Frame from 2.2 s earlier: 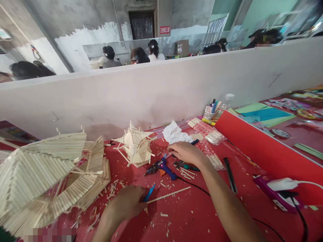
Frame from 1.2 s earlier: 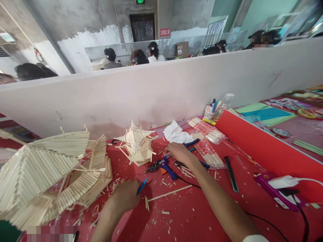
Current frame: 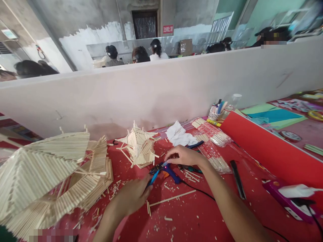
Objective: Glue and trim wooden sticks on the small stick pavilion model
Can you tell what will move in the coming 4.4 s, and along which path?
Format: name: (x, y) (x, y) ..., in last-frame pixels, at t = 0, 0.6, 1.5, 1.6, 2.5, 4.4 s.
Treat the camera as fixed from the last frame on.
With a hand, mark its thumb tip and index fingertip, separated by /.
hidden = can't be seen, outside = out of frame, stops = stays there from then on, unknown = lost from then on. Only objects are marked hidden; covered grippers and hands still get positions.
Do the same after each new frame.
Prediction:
light blue pen: (154, 177) (157, 177) (163, 169) (163, 169) (165, 170) (165, 153)
large navy blue cutters: (193, 147) (193, 147) (193, 147) (193, 147) (193, 147) (191, 155)
left hand: (150, 185)/(151, 181) (152, 186)/(154, 181) (161, 175)/(161, 179) (162, 175)/(161, 179) (166, 176)/(163, 174) (157, 166)/(160, 169)
right hand: (168, 162)/(165, 162) (165, 167)/(162, 168) (160, 174)/(159, 173) (160, 174)/(158, 172) (162, 177)/(162, 172) (191, 165)/(183, 147)

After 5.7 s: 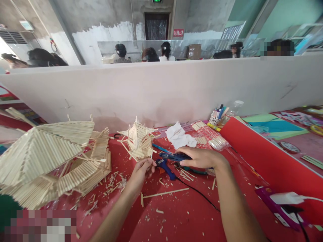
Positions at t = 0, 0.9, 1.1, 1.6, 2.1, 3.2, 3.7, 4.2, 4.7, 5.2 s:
large navy blue cutters: (179, 157) (174, 163) (174, 163) (173, 163) (174, 163) (156, 165) (156, 169) (157, 170) (180, 151) (180, 149)
left hand: (154, 159)/(155, 166) (156, 164)/(157, 173) (156, 166)/(158, 173) (155, 166)/(157, 173) (157, 165)/(158, 174) (141, 171)/(149, 163) (140, 176)/(150, 173) (138, 175)/(150, 171) (132, 178)/(140, 180) (130, 178)/(135, 182)
right hand: (181, 164)/(174, 156) (173, 168)/(169, 164) (173, 168)/(169, 164) (173, 168)/(169, 164) (173, 169)/(170, 164) (156, 169)/(161, 168) (155, 172)/(162, 173) (156, 172)/(164, 173) (178, 156)/(183, 150) (177, 152)/(181, 146)

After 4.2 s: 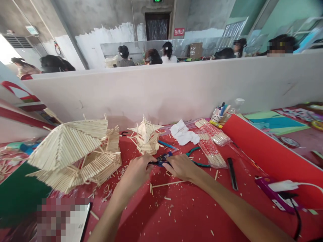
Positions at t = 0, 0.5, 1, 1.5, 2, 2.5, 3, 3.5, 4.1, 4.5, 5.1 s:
large navy blue cutters: (165, 162) (185, 146) (184, 145) (189, 148) stops
blue hot glue gun: (164, 158) (164, 158) (164, 158) (167, 158) (170, 154) (179, 158) (174, 160) (173, 160) (173, 158) stops
short wooden stick: hidden hidden hidden (153, 164) (153, 155) stops
left hand: (149, 166)/(158, 163) (142, 170)/(149, 172) (140, 170)/(145, 173) (151, 165)/(154, 168) (149, 155)/(154, 154) (150, 154)/(153, 154) stops
right hand: (164, 164)/(170, 165) (183, 150)/(188, 145) (182, 147)/(185, 142) (169, 166)/(173, 160) (174, 161)/(173, 159) (176, 165)/(174, 162) (173, 164)/(174, 164) (174, 163)/(175, 165) (172, 161)/(177, 165) (172, 161)/(177, 166) (174, 164)/(175, 163)

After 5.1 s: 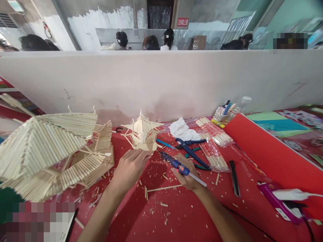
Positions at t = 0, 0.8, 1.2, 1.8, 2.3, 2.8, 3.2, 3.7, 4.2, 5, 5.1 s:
blue hot glue gun: (176, 163) (178, 160) (179, 158) (180, 157) (180, 156) (180, 157) (180, 157) (180, 157) (180, 158) (179, 165) (180, 160)
short wooden stick: (151, 154) (159, 145) (160, 145) (159, 145) (159, 145) (159, 145) (159, 145) (159, 145) (160, 145) hidden hidden
left hand: (148, 158)/(150, 157) (152, 152)/(153, 153) (153, 151)/(156, 151) (155, 151)/(158, 152) (156, 151)/(157, 151) (151, 152)/(157, 149) (152, 152)/(157, 150) (156, 150)/(157, 150) (155, 150)/(156, 151) (143, 152)/(148, 150) (144, 153)/(148, 150)
right hand: (172, 167)/(174, 167) (172, 163)/(175, 166) (172, 163)/(175, 166) (173, 161)/(175, 166) (173, 161)/(176, 166) (173, 162)/(176, 166) (173, 162)/(176, 166) (173, 162)/(176, 166) (172, 163)/(175, 166) (175, 173)/(172, 170) (176, 174)/(175, 172)

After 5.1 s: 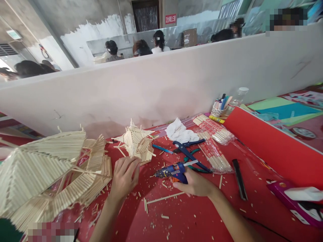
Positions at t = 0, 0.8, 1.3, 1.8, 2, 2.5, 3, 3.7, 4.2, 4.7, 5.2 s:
large navy blue cutters: (187, 151) (187, 151) (187, 151) (184, 149) (185, 148) (186, 142) (184, 147) stops
small teal-handled pliers: (188, 161) (188, 161) (188, 161) (188, 161) (188, 161) (188, 161) (188, 161) (188, 163) (168, 173) (156, 183) (158, 191)
blue hot glue gun: (173, 171) (163, 176) (156, 172) (154, 175) stops
left hand: (137, 165)/(141, 162) (126, 161)/(130, 160) (125, 158)/(125, 163) (128, 159)/(126, 164) (128, 159)/(126, 165) (129, 159)/(127, 164) (129, 159)/(127, 165) (129, 159)/(127, 165) (125, 166)/(122, 169) (145, 187)/(146, 186) (143, 191)/(147, 190)
right hand: (173, 184)/(172, 181) (165, 188)/(173, 190) (159, 183)/(161, 180) (178, 161)/(180, 145) (184, 157)/(184, 142) (188, 147)/(185, 137) (183, 153)/(178, 143) (189, 168)/(189, 161) (167, 181)/(166, 171) (151, 190)/(154, 183) (158, 195)/(158, 201)

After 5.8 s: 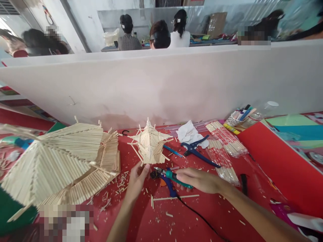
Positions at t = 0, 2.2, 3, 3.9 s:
small teal-handled pliers: (171, 175) (167, 167) (166, 167) (167, 171)
right hand: (175, 176)/(179, 186) (172, 169)/(169, 172) (169, 167)/(174, 174) (169, 169)/(174, 175)

